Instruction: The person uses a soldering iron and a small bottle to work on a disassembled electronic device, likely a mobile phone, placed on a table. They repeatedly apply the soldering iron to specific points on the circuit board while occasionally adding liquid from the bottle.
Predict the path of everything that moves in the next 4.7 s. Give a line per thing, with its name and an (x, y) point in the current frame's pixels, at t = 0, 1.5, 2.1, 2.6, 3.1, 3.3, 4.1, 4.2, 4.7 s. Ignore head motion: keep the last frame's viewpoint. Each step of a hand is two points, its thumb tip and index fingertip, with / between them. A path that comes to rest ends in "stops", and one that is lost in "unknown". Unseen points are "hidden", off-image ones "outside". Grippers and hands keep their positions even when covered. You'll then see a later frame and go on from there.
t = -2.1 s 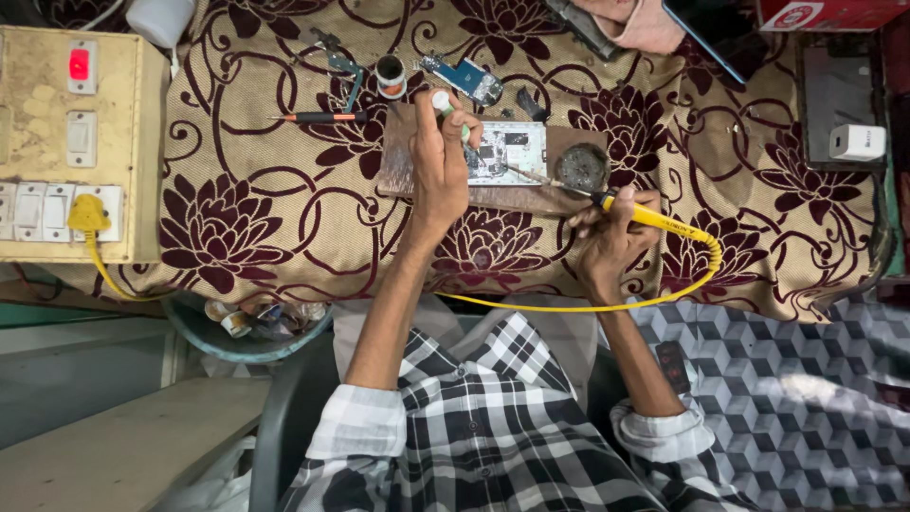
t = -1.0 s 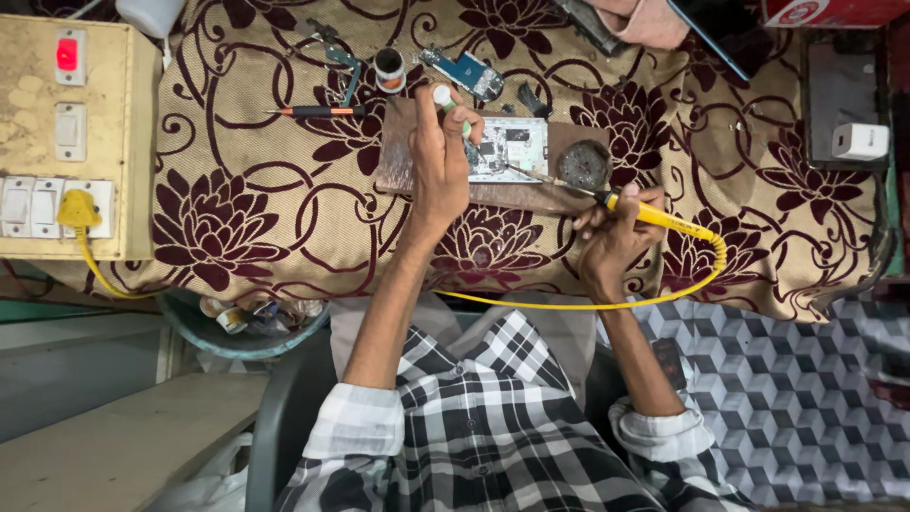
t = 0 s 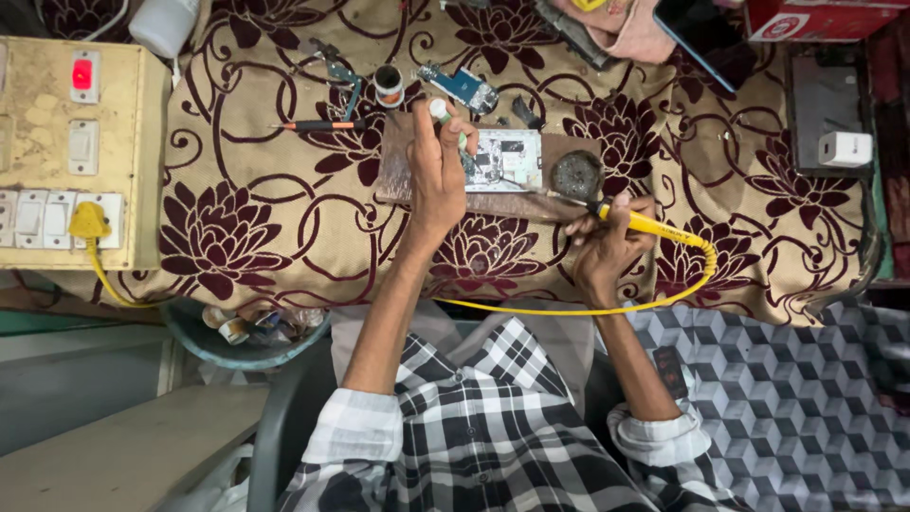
green screwdriver with white cap: (451, 127) (451, 125) (451, 125) (452, 127) (449, 125) (450, 125) (449, 129) (448, 126) (428, 125)
left hand: (448, 120)/(458, 116) (452, 117)/(457, 118) (451, 122)/(459, 119) (454, 119)/(460, 118) (451, 119)/(457, 117) (452, 120)/(458, 118) (445, 123)/(458, 117) (447, 118)/(457, 117) (420, 119)/(434, 106)
right hand: (626, 197)/(617, 210) (629, 195)/(619, 209) (627, 196)/(615, 208) (625, 195)/(616, 207) (625, 195)/(616, 209) (625, 195)/(619, 207) (611, 202)/(600, 204) (608, 203)/(600, 204) (605, 196)/(603, 206)

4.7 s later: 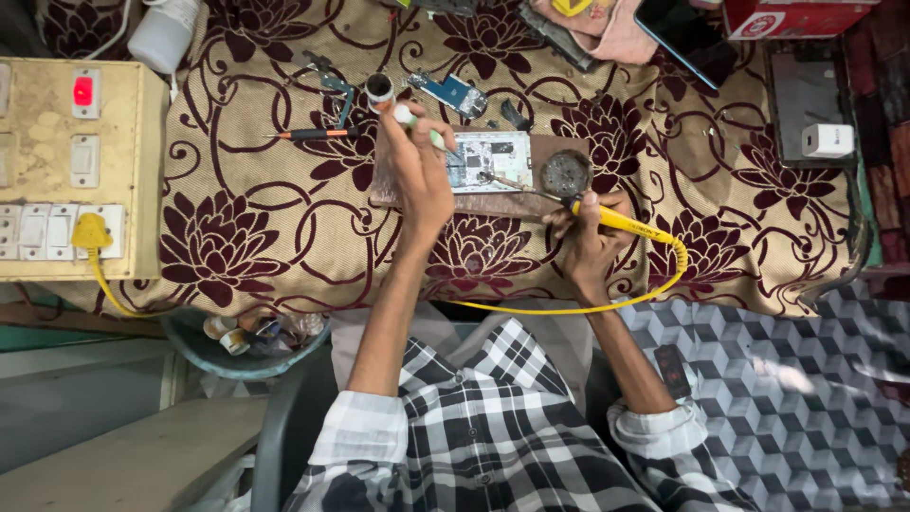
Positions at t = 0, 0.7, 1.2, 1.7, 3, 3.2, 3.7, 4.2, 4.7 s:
yellow soldering iron: (594, 213) (593, 213) (594, 191) (582, 151) (586, 140) (600, 161) (598, 191) (595, 160) (575, 111)
right hand: (592, 194)/(591, 204) (592, 199)/(590, 202) (589, 172)/(589, 186) (571, 135)/(574, 157) (574, 125)/(573, 153) (594, 140)/(586, 162) (596, 171)/(589, 191) (588, 141)/(578, 165) (570, 102)/(559, 123)

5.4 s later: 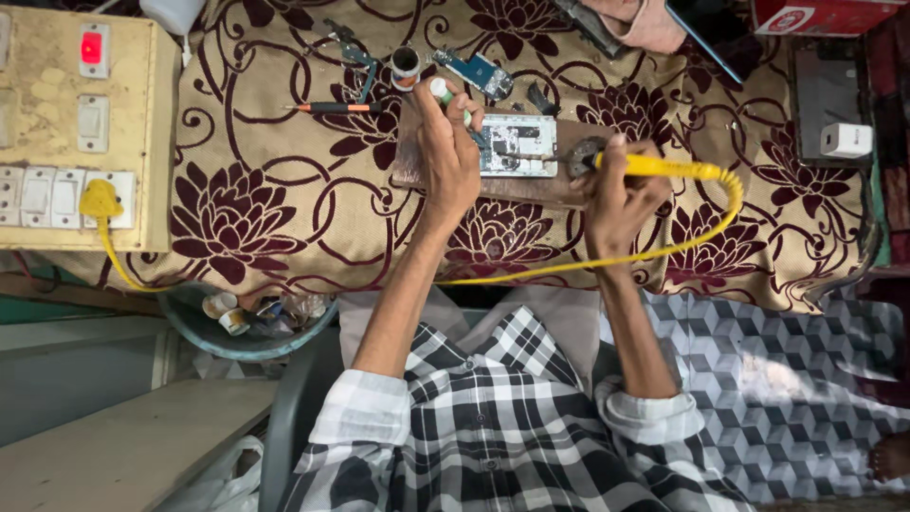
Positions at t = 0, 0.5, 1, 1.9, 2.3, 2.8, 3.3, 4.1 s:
yellow soldering iron: (620, 164) (615, 174) (611, 193) (607, 203) (610, 202) (608, 203) (609, 201) (616, 202)
right hand: (620, 141)/(602, 163) (612, 154)/(602, 176) (608, 172)/(598, 189) (606, 183)/(589, 198) (609, 182)/(598, 198) (608, 185)/(594, 200) (610, 182)/(597, 197) (621, 181)/(603, 197)

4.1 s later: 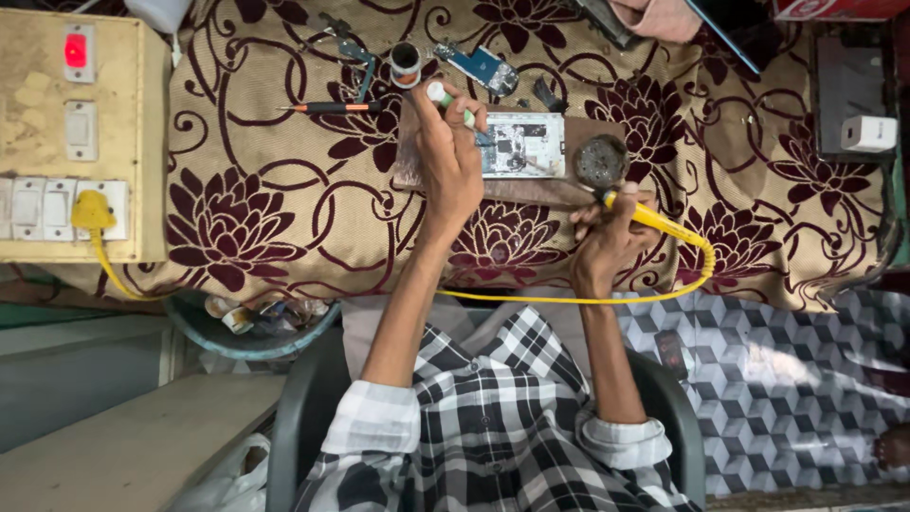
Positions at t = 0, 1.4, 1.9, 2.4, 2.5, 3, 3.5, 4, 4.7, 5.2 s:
yellow soldering iron: (628, 209) (651, 207) (649, 205) (635, 205) (636, 207) (628, 220) (627, 219) (624, 208) stops
green screwdriver with white cap: (454, 107) (465, 96) (488, 96) (480, 102) (480, 101) (467, 107) stops
left hand: (451, 99)/(458, 86) (455, 82)/(466, 79) (488, 91)/(495, 88) (479, 96)/(486, 88) (477, 101)/(485, 87) (475, 100)/(472, 74) (474, 103)/(468, 56) (482, 96)/(463, 59) stops
right hand: (633, 187)/(614, 202) (660, 200)/(643, 186) (654, 207)/(645, 189) (639, 186)/(629, 192) (640, 193)/(635, 194) (632, 209)/(619, 202) (632, 204)/(619, 205) (625, 196)/(610, 193) (623, 197)/(609, 195) (629, 197)/(618, 196)

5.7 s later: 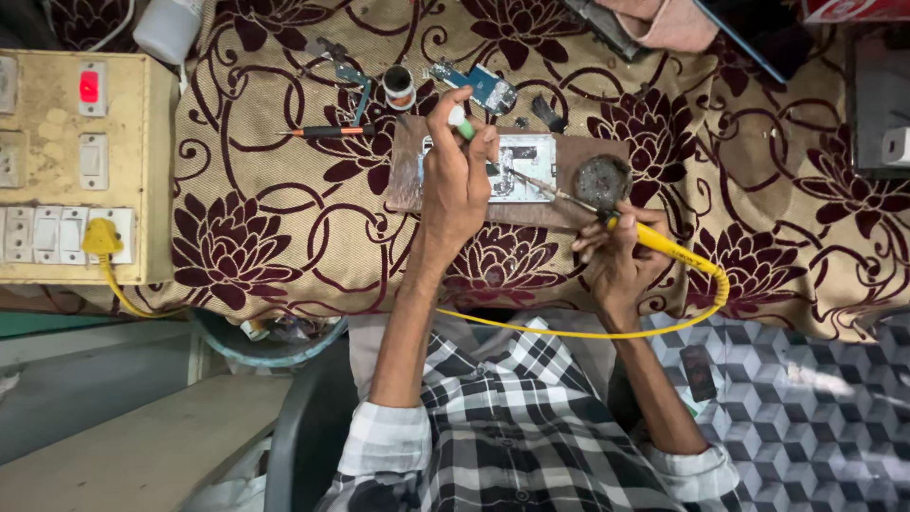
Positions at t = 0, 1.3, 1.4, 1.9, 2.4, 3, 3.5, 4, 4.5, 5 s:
yellow soldering iron: (631, 230) (635, 232) (634, 232) (635, 234) (639, 240) (635, 234) (626, 233) (622, 221) (611, 134) (629, 175)
green screwdriver with white cap: (469, 134) (470, 127) (466, 125) (457, 128) (450, 108) (437, 130) (440, 131) (442, 135) (444, 138) (438, 133)
left hand: (486, 126)/(467, 86) (486, 124)/(462, 81) (477, 121)/(468, 80) (456, 122)/(457, 76) (450, 94)/(453, 58) (433, 119)/(436, 81) (439, 124)/(440, 90) (443, 126)/(447, 96) stops
right hand: (630, 220)/(619, 208) (636, 219)/(623, 219) (635, 218)/(622, 217) (635, 218)/(623, 217) (641, 228)/(627, 220) (638, 225)/(619, 214) (622, 218)/(610, 216) (616, 199)/(610, 208) (595, 137)/(592, 143) (622, 150)/(614, 170)

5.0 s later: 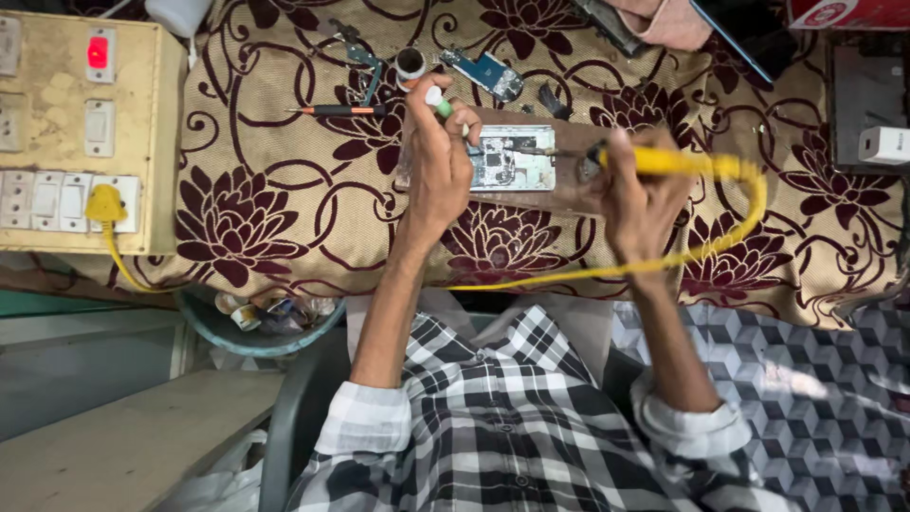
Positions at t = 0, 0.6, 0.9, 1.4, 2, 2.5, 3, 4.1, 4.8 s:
yellow soldering iron: (628, 158) (621, 222) (617, 223) (613, 219) (605, 224) (594, 203) (590, 218) (578, 229) (631, 223)
green screwdriver with white cap: (449, 114) (470, 114) (478, 111) (479, 106) (455, 111) stops
left hand: (454, 108)/(453, 81) (470, 122)/(482, 78) (478, 114)/(494, 77) (483, 98)/(489, 59) (456, 105)/(456, 58) (460, 95)/(459, 55) (461, 98)/(463, 57) (462, 99)/(465, 67) (465, 99)/(464, 76)
right hand: (623, 133)/(614, 154) (622, 201)/(614, 211) (620, 204)/(612, 214) (615, 199)/(606, 204) (606, 207)/(600, 212) (585, 176)/(581, 199) (589, 193)/(579, 206) (580, 207)/(570, 216) (641, 209)/(623, 204)

